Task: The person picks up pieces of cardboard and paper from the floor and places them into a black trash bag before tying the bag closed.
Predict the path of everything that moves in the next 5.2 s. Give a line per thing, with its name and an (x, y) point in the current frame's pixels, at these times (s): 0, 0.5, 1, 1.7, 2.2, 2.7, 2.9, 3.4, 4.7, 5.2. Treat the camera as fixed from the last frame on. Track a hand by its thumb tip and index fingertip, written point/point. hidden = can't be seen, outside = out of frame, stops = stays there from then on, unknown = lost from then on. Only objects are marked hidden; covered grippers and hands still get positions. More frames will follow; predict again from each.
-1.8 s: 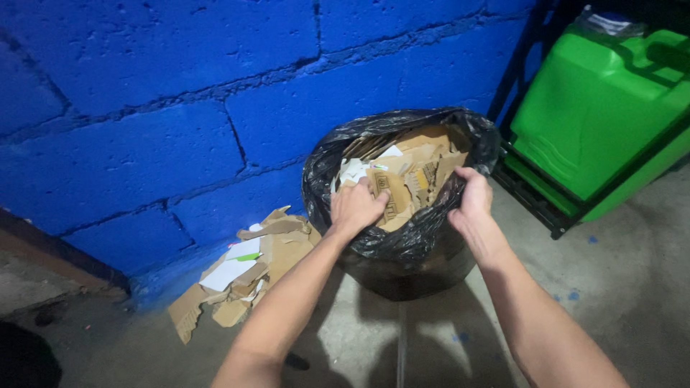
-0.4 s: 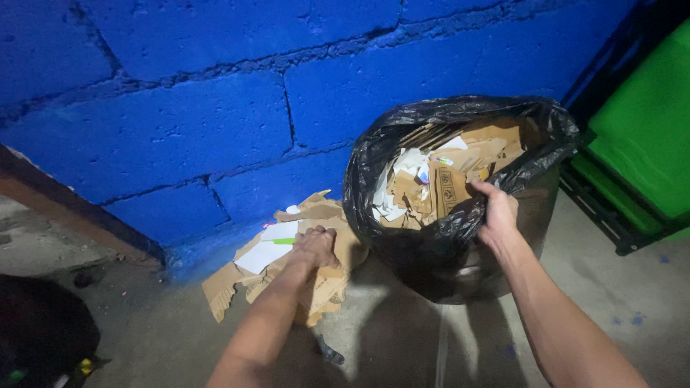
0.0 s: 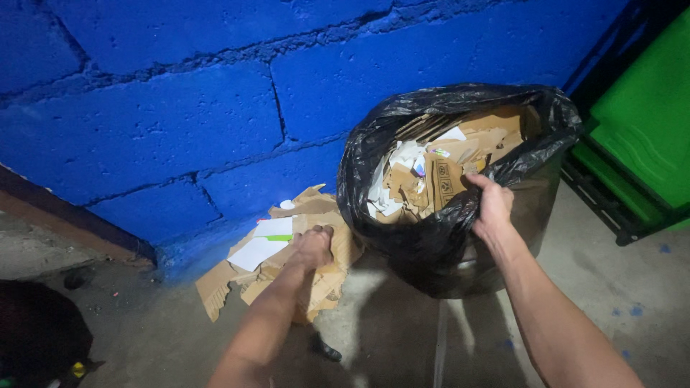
small brown cardboard strip: (329, 228) (316, 215) (317, 162) (392, 173) (400, 181) stops
bunch of torn brown cardboard: (310, 204) (310, 204) (310, 204) (310, 204) (310, 204) (310, 204) (310, 204) (310, 204) (322, 211) (323, 212)
left hand: (326, 260)/(329, 238) (317, 228)/(308, 225) (320, 168)/(302, 161) (408, 167)/(381, 167) (356, 165)/(342, 173) (315, 178)/(308, 184) (310, 182)/(303, 188) (300, 192)/(293, 198) (329, 222)/(313, 200) (331, 224)/(319, 206)
right hand: (470, 175)/(471, 174) (480, 175)/(477, 175) (494, 168)/(490, 164) (511, 168)/(502, 163) (503, 174)/(499, 169) (495, 175)/(501, 172) (489, 175)/(493, 173) (482, 181)/(481, 178) (464, 186)/(474, 183) (464, 187)/(476, 184)

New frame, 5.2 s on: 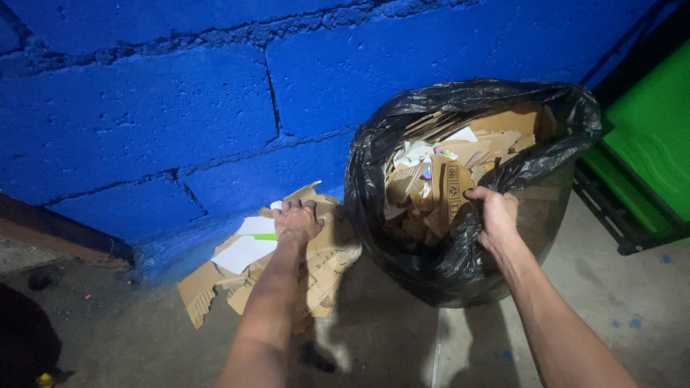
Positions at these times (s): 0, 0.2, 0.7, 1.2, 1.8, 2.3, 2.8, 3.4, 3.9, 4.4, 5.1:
black trash bag: (466, 219) (465, 220) (463, 223) (465, 225) (461, 233) (469, 236) (461, 238) (468, 235) (459, 232) (455, 228) (457, 222)
bunch of torn brown cardboard: (316, 210) (313, 213) (309, 228) (301, 209) (340, 103) (464, 175) (447, 174) stops
left hand: (324, 224)/(312, 203) (312, 216)/(308, 210) (295, 210)/(295, 205) (286, 187)/(280, 182) (321, 107)/(315, 96) (467, 206)/(470, 199) (420, 240)/(450, 210) (376, 216)/(356, 149) (346, 172)/(331, 151) (299, 179)/(279, 172) (282, 207)/(264, 199)
right hand: (471, 192)/(484, 189) (471, 192)/(478, 189) (473, 192)/(485, 190) (486, 190)/(486, 190) (515, 182)/(515, 182) (546, 175)/(542, 177) (551, 173)/(547, 179) (547, 173)/(536, 172) (520, 173)/(514, 172) (499, 177)/(493, 173) (476, 188)/(475, 188)

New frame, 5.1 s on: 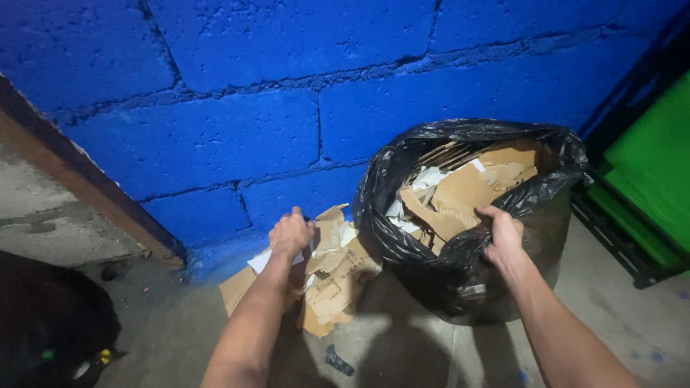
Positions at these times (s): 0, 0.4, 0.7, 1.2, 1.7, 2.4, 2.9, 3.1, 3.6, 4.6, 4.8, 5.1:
cardboard scrap with white strip: (322, 235) (322, 235) (322, 235) (322, 233) (323, 232) (321, 210) (373, 149) (415, 155) (465, 164) (460, 201) stops
left hand: (312, 221)/(297, 215) (321, 240)/(305, 221) (327, 255)/(310, 228) (326, 257)/(321, 222) (325, 255)/(318, 230) (315, 210)/(311, 205) (358, 163)/(359, 151) (399, 171)/(400, 155) (453, 178)/(458, 164) (402, 181)/(387, 178) (376, 179)/(362, 174) (342, 186)/(327, 182)
right hand: (481, 208)/(482, 209) (475, 210)/(479, 212) (473, 210)/(477, 210) (472, 210)/(476, 210) (471, 208)/(474, 209) (477, 209)/(481, 207) (486, 203)/(486, 203) (495, 201)/(494, 200) (509, 203)/(511, 202) (514, 201)/(512, 199) (509, 201)/(509, 203) (504, 204)/(503, 204)

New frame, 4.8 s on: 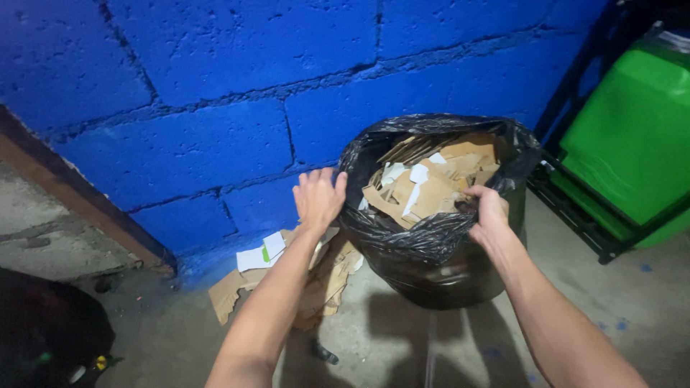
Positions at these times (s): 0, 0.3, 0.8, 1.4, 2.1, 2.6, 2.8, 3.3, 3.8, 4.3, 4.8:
cardboard scrap with white-green backing: hidden hidden (312, 229) (312, 229) (308, 233) (309, 234) (310, 234) (307, 228) (319, 166) (404, 171) (417, 196)
left hand: (344, 175)/(332, 173) (315, 184)/(302, 182) (298, 213)/(283, 206) (303, 240)/(285, 221) (308, 261)/(294, 244) (308, 261)/(296, 248) (307, 262)/(294, 246) (291, 245)/(289, 243) (299, 185)/(300, 177) (384, 185)/(391, 171) (374, 199)/(380, 187)
right hand: (467, 188)/(468, 190) (464, 192)/(464, 192) (450, 196)/(450, 195) (445, 200)/(445, 199) (443, 200)/(445, 199) (443, 201)/(445, 199) (442, 200)/(446, 198) (444, 200)/(447, 198) (453, 195)/(454, 194) (468, 190)/(470, 189) (471, 189)/(473, 188)

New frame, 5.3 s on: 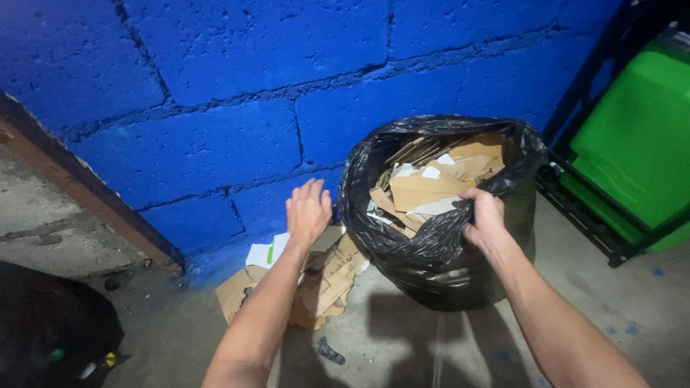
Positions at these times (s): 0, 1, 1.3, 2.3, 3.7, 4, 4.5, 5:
cardboard piece with pale yellow label: (328, 238) (328, 238) (328, 238) (319, 235) (313, 215) (315, 193) (343, 148) (427, 130)
left hand: (326, 192)/(322, 180) (297, 241)/(283, 221) (307, 253)/(288, 228) (310, 270)/(298, 252) (296, 212)/(291, 211) (295, 194)/(292, 191) (318, 160)/(317, 154) (389, 141)/(389, 134)
right hand: (464, 194)/(464, 190) (441, 202)/(459, 200) (438, 202)/(459, 199) (439, 202)/(455, 200) (456, 196)/(460, 194) (461, 192)/(468, 189) (475, 189)/(479, 184) (489, 188)/(492, 183)

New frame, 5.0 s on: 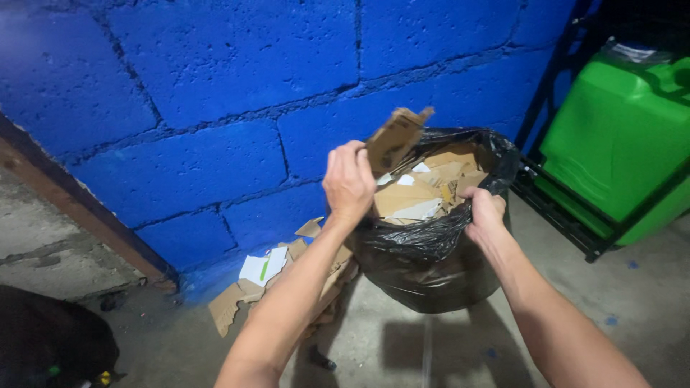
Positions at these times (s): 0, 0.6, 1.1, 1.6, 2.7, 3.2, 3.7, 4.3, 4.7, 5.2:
cardboard piece with pale yellow label: (395, 140) (401, 165) (410, 183) stops
left hand: (362, 152)/(361, 146) (401, 192)/(405, 180) (396, 220)/(399, 213) (376, 208)/(372, 201) (317, 203)/(314, 203) (299, 220)/(294, 219) (298, 236)/(291, 232) (301, 248)/(292, 241) (320, 284)/(297, 251) (310, 287)/(301, 265)
right hand: (463, 192)/(467, 187) (464, 191)/(469, 187) (459, 189)/(460, 185) (448, 189)/(452, 186) (421, 199)/(424, 192) (419, 202)/(430, 197) (414, 206)/(431, 198) (414, 207)/(431, 202) (414, 207)/(431, 201) (413, 206)/(424, 201)

